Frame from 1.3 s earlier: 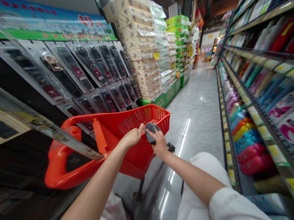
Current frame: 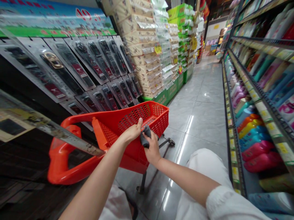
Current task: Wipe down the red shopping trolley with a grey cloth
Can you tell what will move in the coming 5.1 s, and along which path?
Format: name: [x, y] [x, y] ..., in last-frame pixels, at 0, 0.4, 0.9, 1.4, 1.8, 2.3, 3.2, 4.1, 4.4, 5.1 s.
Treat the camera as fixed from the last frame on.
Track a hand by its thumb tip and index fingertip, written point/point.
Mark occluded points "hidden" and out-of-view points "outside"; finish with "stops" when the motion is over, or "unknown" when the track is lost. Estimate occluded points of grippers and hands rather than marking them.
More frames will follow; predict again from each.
red shopping trolley: [129, 137] [128, 138] [129, 136] [127, 135] [115, 141] [108, 145] [109, 136] [128, 127] [129, 127] [130, 125]
grey cloth: [146, 136] [160, 125] [156, 127] [156, 128] [142, 130] [131, 134] [120, 130] [168, 116] [160, 118] [168, 120]
right hand: [147, 144]/[142, 132] [160, 132]/[157, 122] [156, 138]/[152, 127] [154, 131]/[152, 123] [145, 139]/[135, 130] [139, 145]/[126, 137] [127, 139]/[116, 132] [164, 121]/[165, 114] [159, 125]/[157, 117] [165, 123]/[166, 116]

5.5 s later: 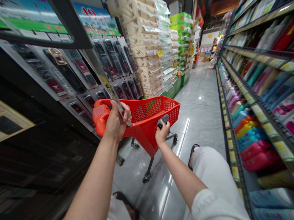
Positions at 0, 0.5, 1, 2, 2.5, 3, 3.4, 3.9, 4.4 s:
grey cloth: [163, 121] [147, 131] [159, 135] [167, 122] [169, 120] [161, 131] [158, 138] stops
right hand: [159, 126]/[160, 119] [146, 138]/[141, 129] [162, 142]/[157, 134] [161, 126]/[165, 120] [162, 122]/[167, 117] [155, 133]/[160, 128] [152, 140]/[156, 134] [150, 142]/[154, 135] [152, 139]/[155, 134]

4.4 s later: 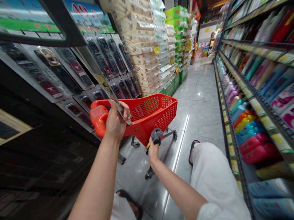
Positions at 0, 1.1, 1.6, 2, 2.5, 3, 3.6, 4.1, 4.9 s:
red shopping trolley: [142, 119] [138, 121] [142, 119] [142, 120] [142, 119] [141, 121] [136, 123] stops
grey cloth: [156, 136] [145, 132] [153, 150] [164, 136] [165, 133] [156, 152] [139, 134] [151, 119] [150, 118]
left hand: [110, 96]/[126, 109] [110, 99]/[127, 110] [112, 96]/[128, 110] [112, 95]/[128, 111] [113, 95]/[127, 110] [110, 96]/[126, 112] [110, 98]/[127, 110] [111, 100]/[128, 109] [109, 102]/[127, 110]
right hand: [151, 137]/[154, 132] [140, 146]/[138, 132] [147, 156]/[151, 146] [161, 134]/[159, 135] [163, 131]/[161, 133] [154, 147]/[153, 149] [131, 143]/[135, 131] [145, 128]/[143, 117] [146, 124]/[139, 120]

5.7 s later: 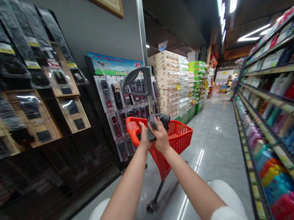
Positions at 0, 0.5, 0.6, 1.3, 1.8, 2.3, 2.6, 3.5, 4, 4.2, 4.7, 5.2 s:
red shopping trolley: [162, 139] [159, 142] [158, 142] [157, 142] [158, 141] [160, 136] [161, 136] [163, 134] [166, 135] [166, 135] [168, 135] [169, 133]
grey cloth: [158, 124] [152, 85] [150, 91] [143, 67] [138, 85] [164, 91] [175, 129] [184, 135] [192, 135] [190, 136] [195, 141] [192, 145]
left hand: [141, 123]/[153, 117] [142, 121]/[159, 121] [143, 120]/[158, 121] [150, 122]/[160, 123] [145, 124]/[148, 129] [150, 133]/[152, 134] [156, 135]/[157, 134] [154, 129]/[153, 126] [162, 128]/[160, 133] [164, 130]/[162, 134] [162, 128]/[160, 131] [163, 127]/[160, 130]
right hand: [152, 132]/[147, 121] [148, 100]/[145, 79] [146, 106]/[139, 87] [127, 78]/[122, 71] [137, 100]/[121, 93] [163, 103]/[156, 94] [174, 136]/[172, 127] [178, 140]/[179, 133] [188, 141]/[186, 137] [186, 142]/[185, 138] [191, 143]/[189, 140] [188, 146]/[188, 144]

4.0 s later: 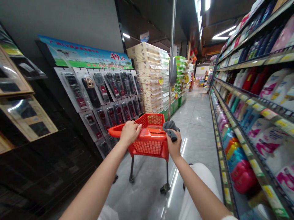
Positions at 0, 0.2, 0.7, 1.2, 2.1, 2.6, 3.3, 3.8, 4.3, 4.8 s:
grey cloth: [170, 129] [168, 131] [174, 134] [172, 138] [171, 155] [170, 159] [166, 153] [169, 143] [173, 140] [171, 125]
right hand: [167, 135]/[166, 131] [165, 136]/[164, 132] [170, 136]/[169, 134] [169, 140]/[169, 137] [170, 153]/[171, 154] [168, 154]/[169, 156] [168, 150]/[169, 151] [169, 139]/[170, 138] [175, 136]/[174, 133] [168, 127]/[169, 125]

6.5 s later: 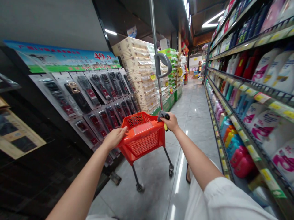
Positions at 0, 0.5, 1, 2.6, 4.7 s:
grey cloth: [163, 117] [156, 128] [172, 117] [160, 122] [163, 130]
left hand: [128, 128]/[129, 134] [137, 131]/[136, 136] [141, 130]/[140, 137] [146, 128]/[146, 135] unknown
right hand: [161, 117]/[161, 118] [149, 134]/[146, 127] [168, 117]/[169, 114] [153, 123]/[153, 119] [157, 134]/[155, 127]

